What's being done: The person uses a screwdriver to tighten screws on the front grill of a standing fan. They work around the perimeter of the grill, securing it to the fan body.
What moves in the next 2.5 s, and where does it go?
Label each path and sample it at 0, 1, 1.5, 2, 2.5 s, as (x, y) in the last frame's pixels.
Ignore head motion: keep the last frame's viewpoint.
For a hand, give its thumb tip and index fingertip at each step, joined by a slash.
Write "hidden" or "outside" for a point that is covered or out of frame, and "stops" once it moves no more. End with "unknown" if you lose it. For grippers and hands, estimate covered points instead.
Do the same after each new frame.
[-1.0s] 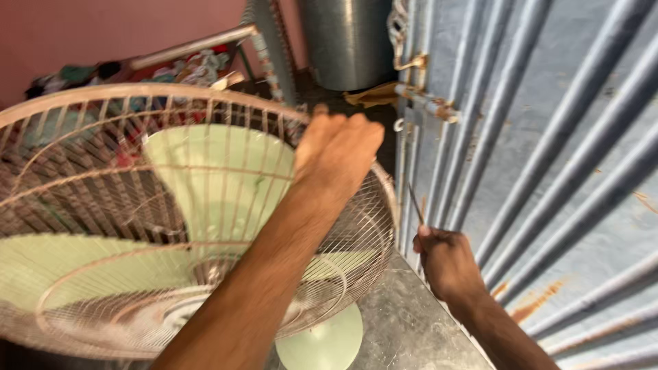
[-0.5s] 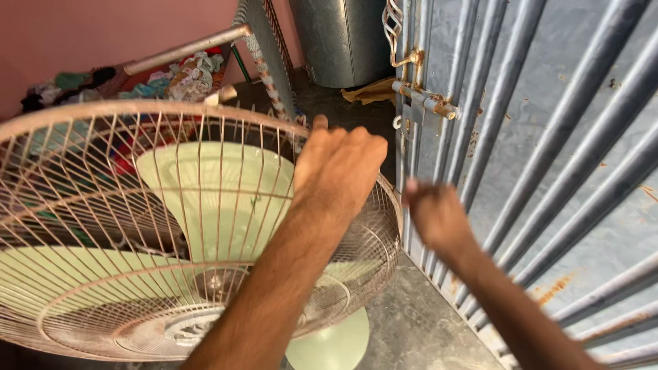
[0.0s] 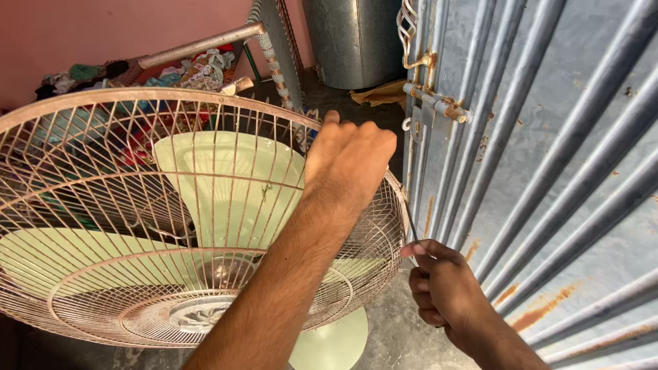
screwdriver with dark handle: (416, 238) (421, 227) (418, 222) (427, 226) (427, 227)
left hand: (359, 171)/(362, 170) (369, 170)/(357, 190) (378, 174)/(369, 184) (377, 177)/(369, 185) (373, 181)/(366, 192)
right hand: (418, 244)/(402, 255) (430, 231)/(401, 239) (424, 232)/(409, 238) (439, 227)/(411, 233) (449, 260)/(435, 237)

